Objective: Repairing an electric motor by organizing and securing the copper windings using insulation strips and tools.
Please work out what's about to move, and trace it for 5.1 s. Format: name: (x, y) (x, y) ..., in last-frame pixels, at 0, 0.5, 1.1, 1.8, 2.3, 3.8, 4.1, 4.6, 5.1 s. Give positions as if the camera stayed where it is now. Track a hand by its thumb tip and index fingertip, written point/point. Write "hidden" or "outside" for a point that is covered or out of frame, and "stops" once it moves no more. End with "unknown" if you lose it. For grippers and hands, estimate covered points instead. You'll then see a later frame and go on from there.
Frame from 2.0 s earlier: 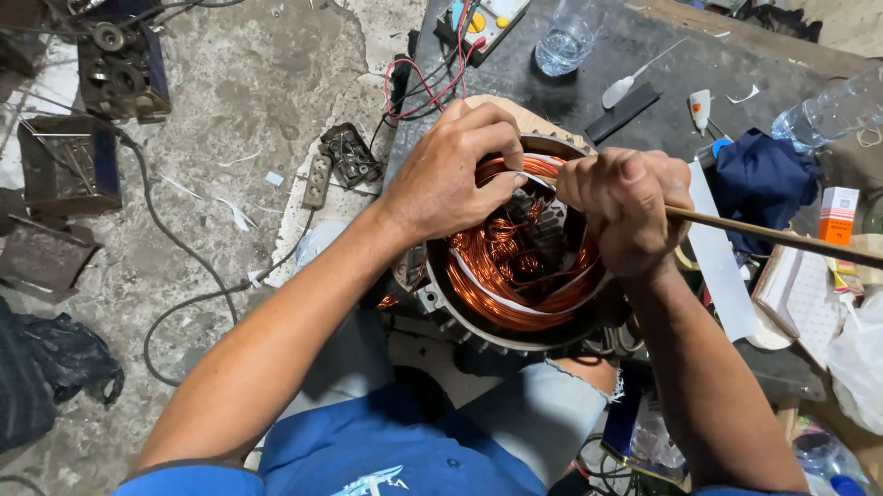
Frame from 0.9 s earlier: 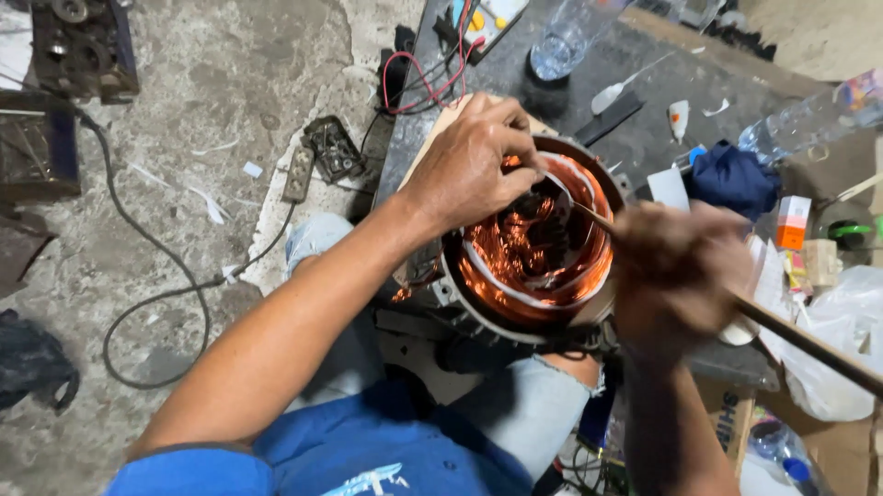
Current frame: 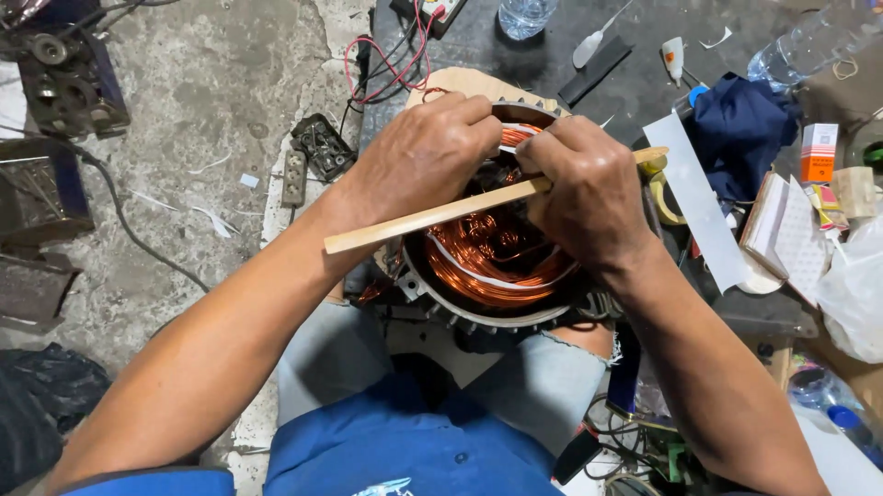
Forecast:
flat wooden stick: (497, 197) (493, 197) (505, 196) (538, 184) (667, 133) (502, 187) (505, 188) (515, 195) (512, 195)
electric motor stator with copper windings: (504, 223) (508, 221) (508, 223) (521, 217) (521, 220) (512, 222) (515, 217) (507, 212) (507, 204)
left hand: (475, 134)/(468, 154) (510, 137)/(491, 151) (489, 143)/(476, 155) (499, 147)/(474, 155) (503, 138)/(487, 154) (502, 137)/(475, 151) (498, 144)/(469, 151) (468, 141)/(472, 151) (478, 135)/(470, 148)
right hand: (571, 176)/(541, 173) (536, 151)/(539, 165) (554, 163)/(546, 169) (566, 133)/(569, 115) (653, 175)/(643, 172) (539, 158)/(534, 157) (533, 152)/(532, 159) (543, 161)/(533, 164) (550, 161)/(541, 161)

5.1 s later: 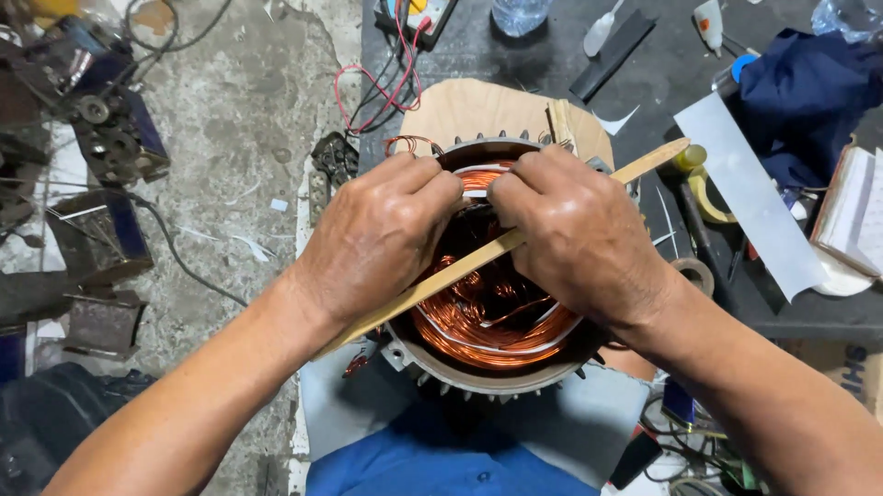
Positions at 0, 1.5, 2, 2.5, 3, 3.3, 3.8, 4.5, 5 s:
flat wooden stick: (504, 244) (685, 207) (647, 253) hidden hidden hidden (660, 250) hidden hidden
electric motor stator with copper windings: (490, 269) (512, 266) (502, 263) (513, 255) (490, 269) (510, 263) (520, 255) (516, 254) (458, 262)
left hand: (447, 197)/(440, 213) (448, 203)/(450, 202) (552, 372)/(512, 283) (548, 366)/(497, 300) (538, 371)/(497, 305) (457, 345)/(455, 346) (415, 238)/(417, 226) (375, 239)/(391, 235) (330, 238)/(354, 221)
right hand: (539, 210)/(524, 215) (685, 246)/(698, 222) (633, 242)/(639, 219) (623, 242)/(614, 243) (695, 238)/(694, 215) (473, 312)/(473, 261) (482, 347)/(503, 279) (474, 355)/(491, 286) (465, 335)/(466, 281)

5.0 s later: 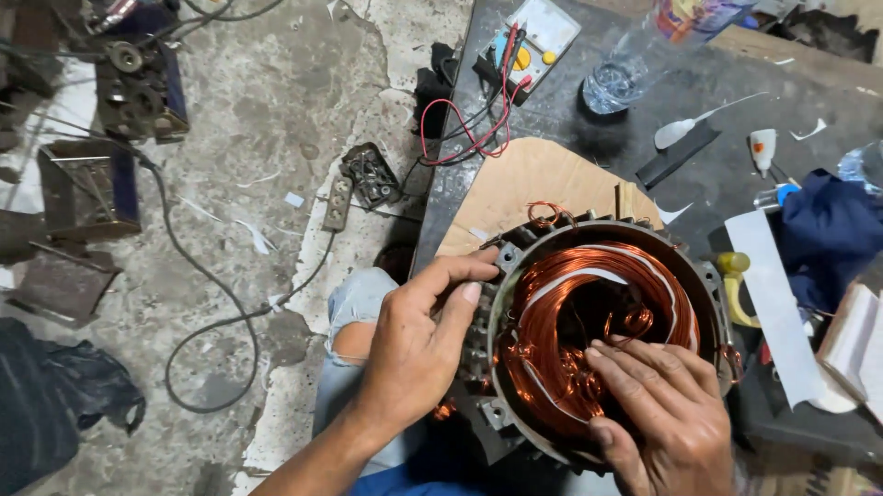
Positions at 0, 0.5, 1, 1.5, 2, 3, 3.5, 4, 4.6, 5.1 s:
electric motor stator with copper windings: (604, 342) (557, 331) (564, 326) (602, 347) (623, 350) (612, 346) (628, 347) (609, 349) (590, 335) (603, 345)
white insulation strip: (586, 274) (586, 274) (586, 274) (587, 266) hidden hidden (620, 275) hidden hidden hidden
left hand: (475, 288)/(497, 275) (456, 302)/(470, 293) (476, 294)/(482, 279) (579, 281)/(572, 282) (585, 281)/(581, 291) (562, 288)/(581, 292) (583, 276)/(595, 281) (581, 243)/(593, 273) (601, 247)/(611, 266) (600, 237)/(606, 260)
right hand: (599, 416)/(585, 354) (587, 412)/(576, 353) (596, 426)/(590, 356) (616, 275)/(619, 276) (622, 276)/(630, 297) (626, 289)/(630, 309) (721, 306)/(721, 302) (706, 357)/(709, 339) (562, 410)/(586, 345) (525, 407)/(563, 320)

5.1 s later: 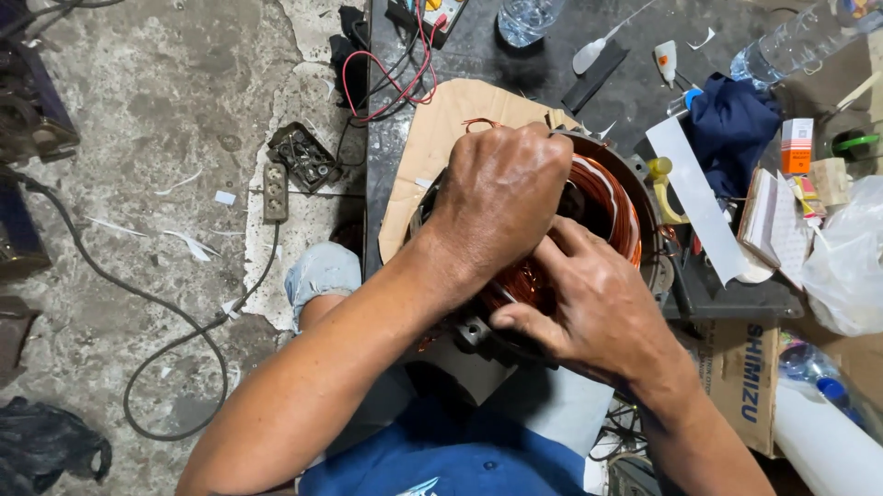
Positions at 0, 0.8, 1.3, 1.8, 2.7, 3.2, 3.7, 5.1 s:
electric motor stator with copper windings: (552, 248) (560, 255) (599, 242) (585, 232) (575, 234) (562, 248) (556, 242) (522, 237)
white insulation strip: hidden hidden (544, 187) (544, 187) (544, 187) (544, 187) (528, 185) (506, 190)
left hand: (531, 149)/(541, 171) (528, 187)/(526, 201) (537, 182)/(540, 171) (523, 189)/(515, 189) (527, 178)/(513, 192) (523, 181)/(526, 174) (534, 178)/(530, 180) (491, 205)/(488, 182)
right hand: (492, 318)/(512, 235) (568, 195)/(568, 209) (583, 301)/(565, 233) (542, 328)/(554, 271) (519, 330)/(541, 285) (597, 227)/(603, 214) (558, 171)/(558, 186) (529, 186)/(524, 165)

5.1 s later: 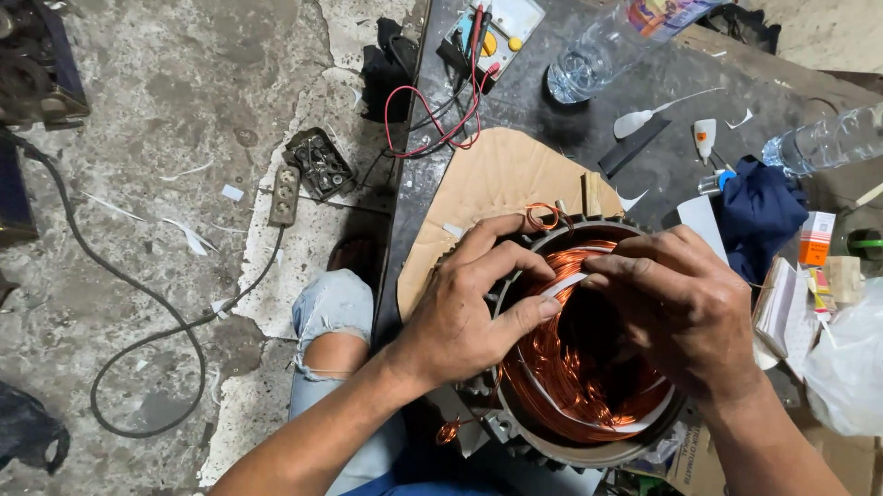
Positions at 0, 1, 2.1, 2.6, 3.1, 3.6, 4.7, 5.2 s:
electric motor stator with copper windings: (579, 342) (588, 359) (608, 359) (595, 350) (599, 352) (631, 362) (609, 356) (605, 353)
large metal scissors: (634, 346) (634, 346) (634, 346) (634, 346) (634, 346) (634, 346) (719, 363) (739, 346)
white insulation strip: (566, 284) (576, 289) (638, 298) (625, 292) (626, 292) (666, 306) (652, 306) (654, 307)
left hand: (553, 304)/(552, 279) (517, 275)/(542, 278) (616, 289)/(607, 271) (623, 281)/(616, 236) (618, 271)/(613, 252) (620, 289)/(615, 300) (622, 299)/(606, 282) (624, 284)/(597, 281)
right hand: (590, 284)/(589, 261) (507, 397)/(507, 369) (686, 341)/(696, 323) (609, 291)/(626, 256) (617, 287)/(632, 263) (699, 348)/(702, 335) (751, 382)/(737, 387) (722, 376)/(771, 372)

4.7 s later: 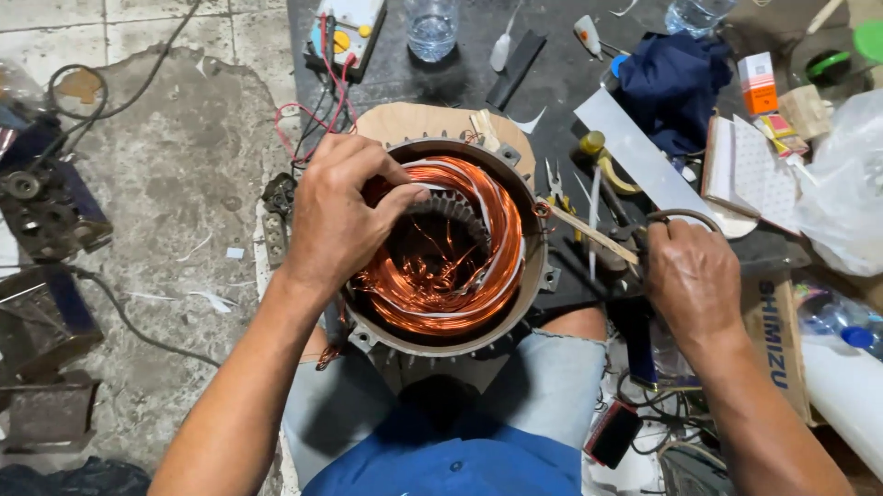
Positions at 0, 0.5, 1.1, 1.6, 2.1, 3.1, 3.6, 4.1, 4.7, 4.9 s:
electric motor stator with copper windings: (439, 248) (434, 247) (433, 248) (429, 245) (429, 243) (421, 241) stops
large metal scissors: (646, 237) (661, 214) (696, 209) (558, 184) (505, 168) (484, 163) (467, 160) (453, 159) (442, 157) (438, 157)
white insulation strip: (430, 187) (429, 188) (422, 187) (393, 180) (372, 178) (313, 190) stops
left hand: (429, 196)/(402, 185) (427, 182)/(395, 187) (424, 183)/(394, 188) (381, 190)/(374, 190) (358, 201)/(355, 206) (333, 196)/(343, 213) (332, 193)/(341, 211) (309, 182)/(323, 200) (321, 185)/(335, 199) (322, 186)/(341, 199)
right hand: (673, 242)/(664, 253) (653, 248)/(691, 226) (696, 237)/(730, 216) (582, 186)/(583, 157) (531, 159)/(551, 153) (518, 125)/(528, 130) (500, 124)/(512, 124) (478, 133)/(490, 121) (465, 127)/(472, 117) (457, 130)/(469, 116)

